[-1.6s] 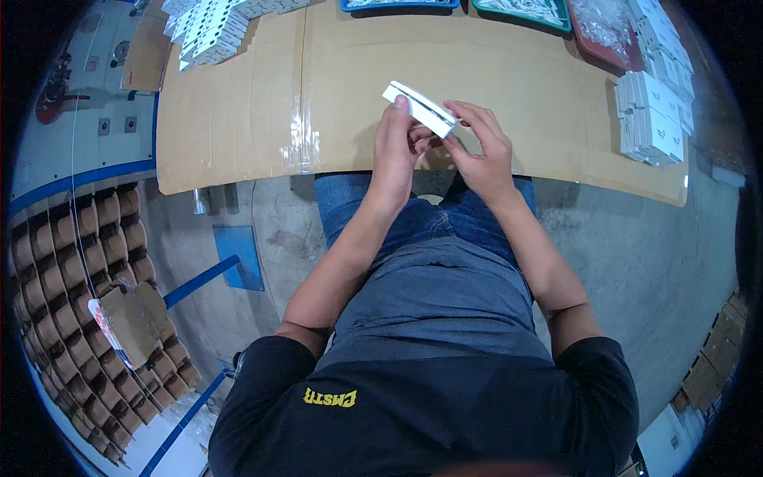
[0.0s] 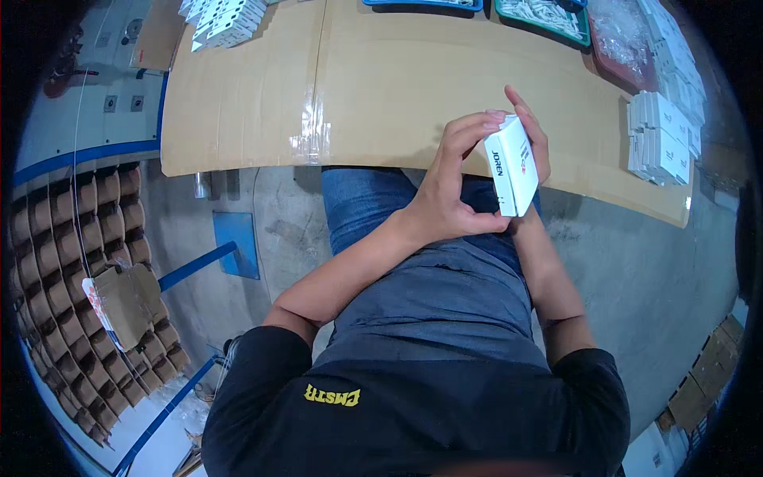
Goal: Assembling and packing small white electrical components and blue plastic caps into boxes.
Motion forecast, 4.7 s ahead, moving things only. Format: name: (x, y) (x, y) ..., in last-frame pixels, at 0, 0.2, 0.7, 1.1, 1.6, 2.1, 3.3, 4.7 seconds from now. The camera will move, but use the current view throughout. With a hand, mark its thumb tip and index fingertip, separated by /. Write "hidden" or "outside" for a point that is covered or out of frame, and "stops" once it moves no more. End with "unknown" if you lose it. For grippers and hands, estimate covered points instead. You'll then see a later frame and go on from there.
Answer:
small white cardboard box: (511, 165) (463, 123) (471, 120) (445, 111) (438, 114) (442, 116) (474, 139) (467, 153)
left hand: (508, 216)/(495, 126) (448, 119)/(459, 98) (431, 103)/(461, 119) (436, 108)/(460, 117) (432, 109)/(456, 118) (433, 110)/(458, 120) (452, 141)/(474, 110) (446, 138)/(472, 135)
right hand: (495, 142)/(515, 108) (483, 140)/(495, 112) (464, 135)/(476, 106) (451, 138)/(455, 110) (448, 139)/(451, 110) (453, 138)/(451, 112) (468, 170)/(476, 106) (519, 163)/(491, 117)

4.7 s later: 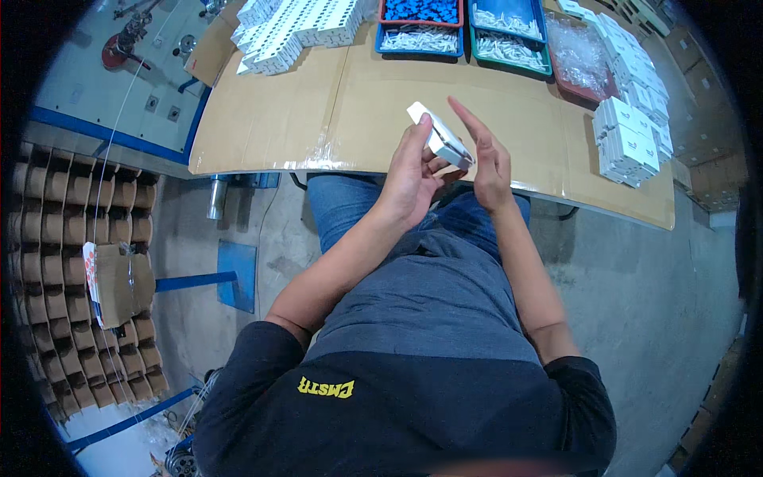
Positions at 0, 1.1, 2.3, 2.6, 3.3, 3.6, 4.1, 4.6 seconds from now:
small white cardboard box: (440, 136) (434, 104) (405, 91) (390, 76) (411, 66) (418, 70) (428, 95) (452, 107)
left hand: (422, 120)/(445, 127) (426, 96)/(453, 106) (426, 119)/(369, 69) (413, 95)/(362, 62) (387, 60)/(430, 59) (398, 68)/(437, 59) (405, 84)/(453, 80) (469, 149)/(416, 69)
right hand: (477, 133)/(456, 110) (433, 122)/(436, 86) (458, 134)/(452, 126) (555, 224)/(548, 235) (563, 277)/(562, 284) (568, 287)/(569, 292) (549, 243)/(552, 251) (485, 114)/(478, 92)

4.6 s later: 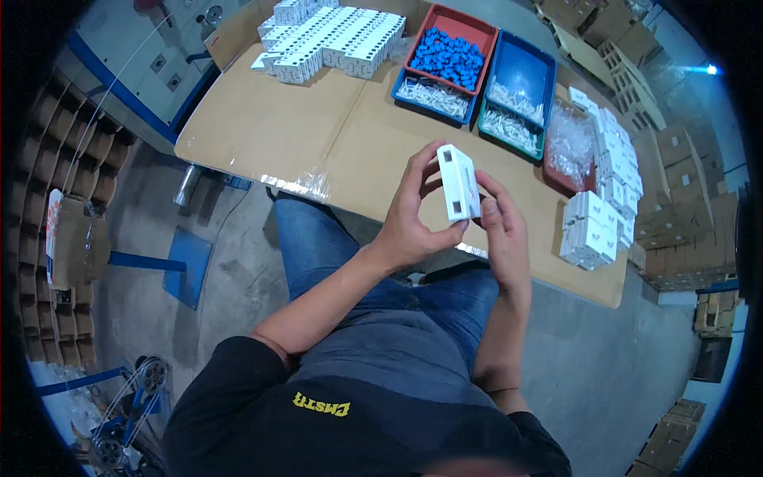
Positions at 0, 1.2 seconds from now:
small white cardboard box: (459, 182) (440, 164)
left hand: (463, 224)/(440, 140) (439, 154)/(451, 162)
right hand: (484, 196)/(482, 172) (438, 191)/(449, 153)

